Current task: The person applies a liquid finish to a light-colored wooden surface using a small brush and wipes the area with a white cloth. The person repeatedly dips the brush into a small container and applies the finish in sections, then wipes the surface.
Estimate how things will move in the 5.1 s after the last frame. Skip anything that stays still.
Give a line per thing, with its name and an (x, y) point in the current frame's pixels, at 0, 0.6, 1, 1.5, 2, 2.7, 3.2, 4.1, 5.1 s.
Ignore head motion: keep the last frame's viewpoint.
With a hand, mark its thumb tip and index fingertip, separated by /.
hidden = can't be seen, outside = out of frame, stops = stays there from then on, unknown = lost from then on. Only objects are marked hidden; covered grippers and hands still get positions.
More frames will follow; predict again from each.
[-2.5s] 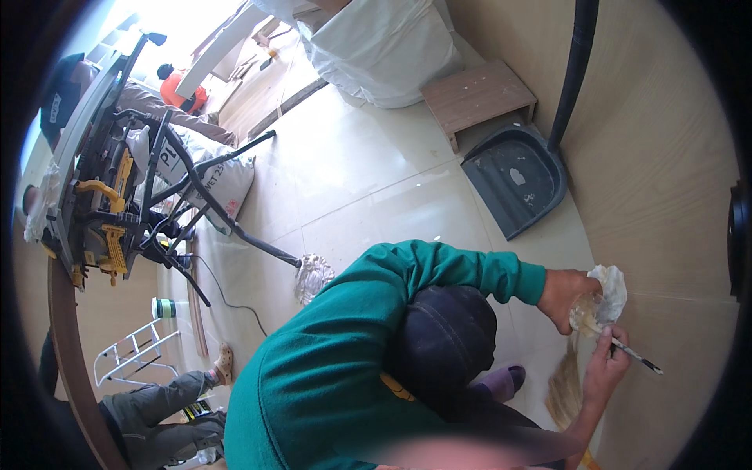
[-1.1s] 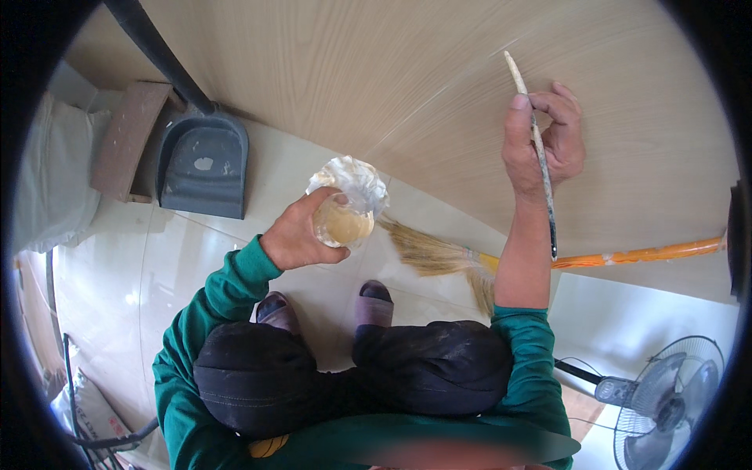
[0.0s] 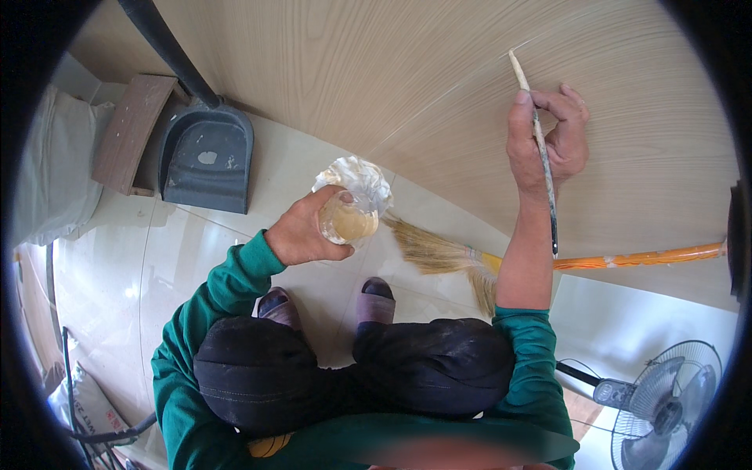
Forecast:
thin paintbrush: (542, 149) (536, 149) (544, 146) (548, 141) (545, 143) (493, 160) (480, 169) (463, 170) (446, 170)
clear plastic cup of beige finish: (348, 220) (347, 222) (347, 223) (346, 224) (345, 223) (344, 229) (347, 235) stops
white cloth: (355, 182) (354, 185) (355, 186) (352, 186) (351, 187) (351, 195) (352, 200) (348, 200) (347, 203)
left hand: (350, 250)/(351, 198) (346, 253)/(350, 199) (344, 254)/(349, 201) (344, 254)/(348, 201) (342, 253)/(345, 201) (340, 260)/(346, 210) (339, 264)/(344, 213) stops
right hand: (516, 94)/(529, 97) (511, 94)/(522, 97) (519, 88)/(534, 90) (523, 85)/(543, 88) (521, 85)/(539, 90) (472, 113)/(482, 115) (456, 122)/(465, 122) (445, 128)/(450, 125) (434, 136)/(437, 128)

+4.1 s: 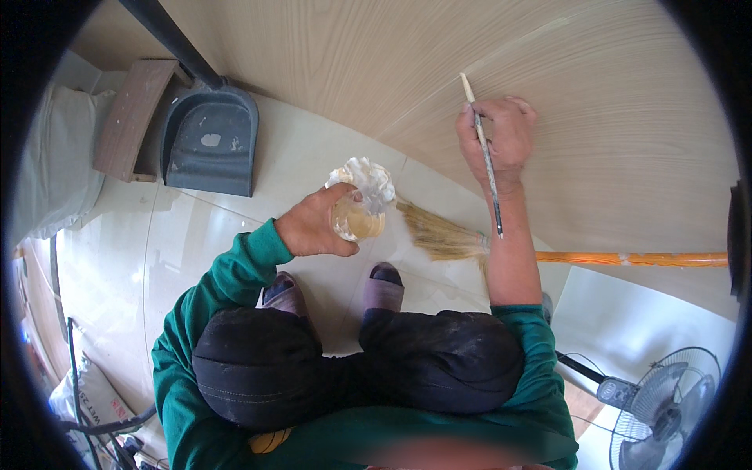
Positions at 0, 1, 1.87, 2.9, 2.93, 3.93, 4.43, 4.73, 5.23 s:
thin paintbrush: (486, 153) (468, 153) (462, 151) (460, 158) (460, 158) (458, 177) (352, 228) (311, 217) (304, 228)
clear plastic cup of beige finish: (357, 217) (355, 220) (355, 221) (353, 223) (353, 224) (353, 211) (346, 198) stops
white cloth: (363, 181) (361, 184) (360, 185) (359, 189) (359, 189) (360, 175) (368, 153) (367, 154) (361, 153)
left hand: (351, 248)/(357, 196) (351, 251)/(355, 197) (349, 250)/(354, 201) (349, 252)/(353, 204) (349, 253)/(354, 204) (353, 239)/(355, 187) (360, 233)/(360, 175) (358, 231)/(356, 175) (356, 234)/(350, 174)
right hand: (468, 108)/(475, 106) (456, 116)/(460, 108) (448, 117)/(451, 110) (441, 123)/(447, 117) (442, 123)/(447, 117) (419, 152)/(427, 150) (365, 242)/(366, 206) (460, 153)/(496, 119) (532, 59)/(631, 79)

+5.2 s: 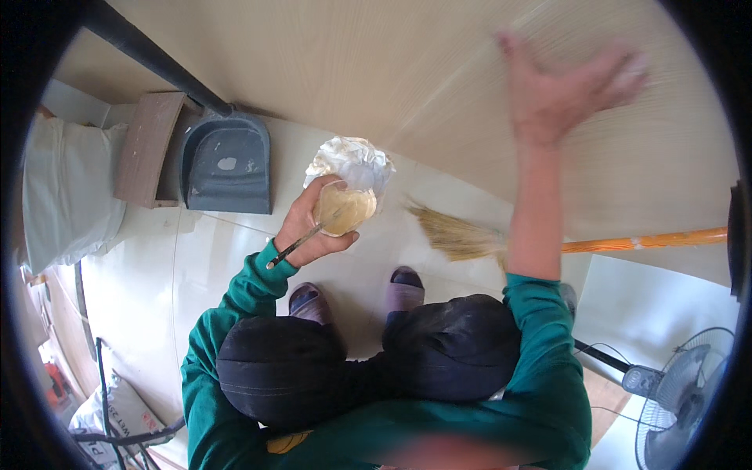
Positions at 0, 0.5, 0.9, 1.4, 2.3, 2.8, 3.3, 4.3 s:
thin paintbrush: (305, 237) (308, 231) (303, 236) (315, 250) (298, 245) (295, 248) (307, 244) (296, 254)
clear plastic cup of beige finish: (344, 208) (342, 206) (342, 212) (359, 237) (335, 219) (335, 219) (344, 214) (334, 235)
white cloth: (350, 164) (347, 165) (347, 170) (380, 222) (451, 126) (435, 163) (550, 27) (389, 209)
left hand: (354, 238)/(343, 184) (352, 236)/(342, 184) (350, 241)/(344, 189) (355, 268)/(367, 216) (343, 252)/(344, 196) (340, 253)/(341, 199) (347, 248)/(349, 194) (337, 261)/(341, 213)
right hand: (491, 48)/(594, 42) (506, 26)/(623, 12) (389, 159)/(422, 121) (385, 232)/(372, 218) (451, 158)/(432, 140) (419, 173)/(403, 160) (519, 69)/(514, 19) (402, 187)/(385, 192)

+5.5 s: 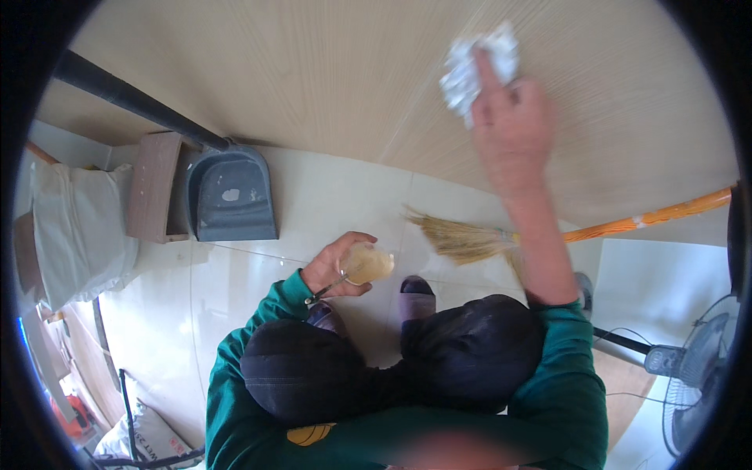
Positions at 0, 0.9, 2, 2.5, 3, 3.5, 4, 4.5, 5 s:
thin paintbrush: (335, 283) (329, 278) (335, 299) (350, 281) (406, 255) (422, 241) (430, 228) (442, 224) (431, 227)
clear plastic cup of beige finish: (365, 264) (354, 253) (364, 266) (366, 239) (363, 247) (363, 247) (360, 242) stops
white cloth: (478, 73) (571, 47) (365, 228) (357, 198) (351, 202) (347, 204) (346, 204) (344, 202) (348, 197)
left hand: (367, 290)/(374, 243) (362, 279)/(356, 233) (368, 286)/(366, 244) (369, 261)/(357, 217) (371, 262)/(357, 217) (369, 262)/(354, 220) (366, 259)/(349, 218) (366, 257)/(347, 216) (366, 252)/(349, 213)
right hand: (486, 103)/(470, 63) (545, 88)/(568, 46) (384, 226)/(381, 214) (366, 291)/(347, 262) (379, 250)/(382, 241) (383, 238)/(389, 235) (412, 220)/(409, 231) (424, 218)/(421, 225) (414, 224)/(415, 225)

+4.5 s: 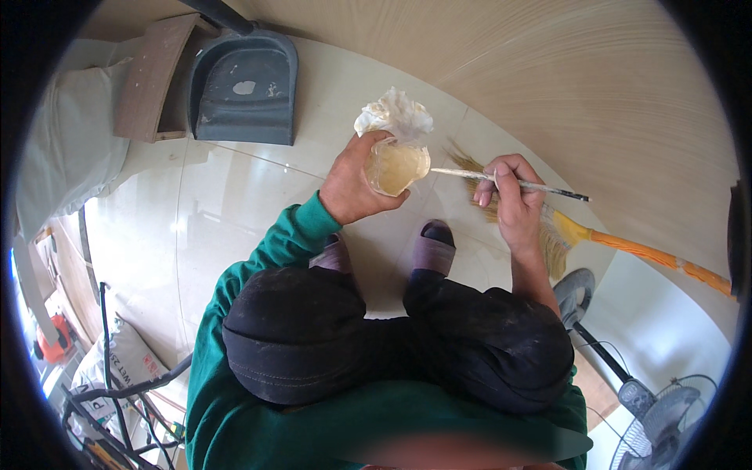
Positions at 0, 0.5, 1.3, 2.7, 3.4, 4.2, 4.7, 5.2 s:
thin paintbrush: (511, 181) (496, 180) (489, 106) (527, 109) (527, 111) (524, 111) (527, 111) (529, 114)
clear plastic cup of beige finish: (397, 168) (400, 165) (341, 219) (369, 238) (372, 247) stops
white cloth: (395, 116) (399, 113) (342, 168) (372, 212) (372, 219) stops
left hand: (402, 191)/(390, 135) (402, 184)/(392, 132) (357, 239)/(334, 193) (382, 246)/(356, 221) (389, 251)/(358, 228) unknown
right hand: (493, 166)/(485, 174) (476, 169)/(477, 171) (445, 111)/(451, 102) (509, 81)/(513, 79) stops

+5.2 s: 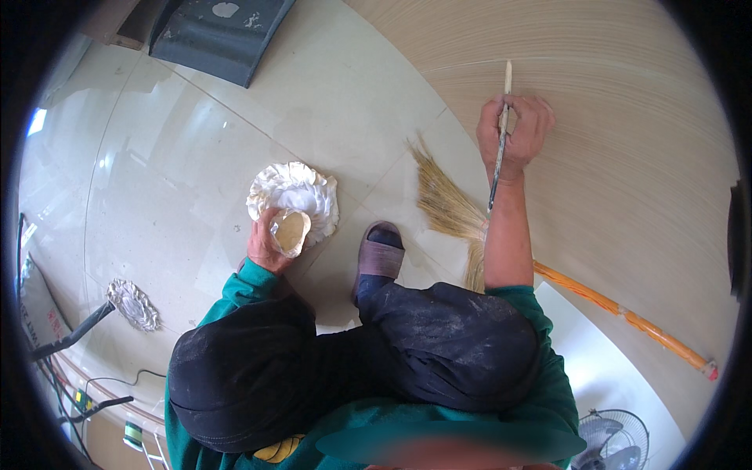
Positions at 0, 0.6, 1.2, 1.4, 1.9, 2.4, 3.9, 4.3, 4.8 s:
thin paintbrush: (503, 135) (503, 131) (508, 133) (514, 133) (526, 134) (518, 133) (477, 129) (468, 126) (486, 125)
right hand: (500, 97)/(506, 96) (503, 100)/(505, 94) (507, 99)/(510, 94) (512, 99)/(515, 94) (520, 97)/(525, 92) (513, 98)/(514, 92) (474, 108)/(472, 97) (468, 102)/(466, 94) (474, 92)/(475, 86)

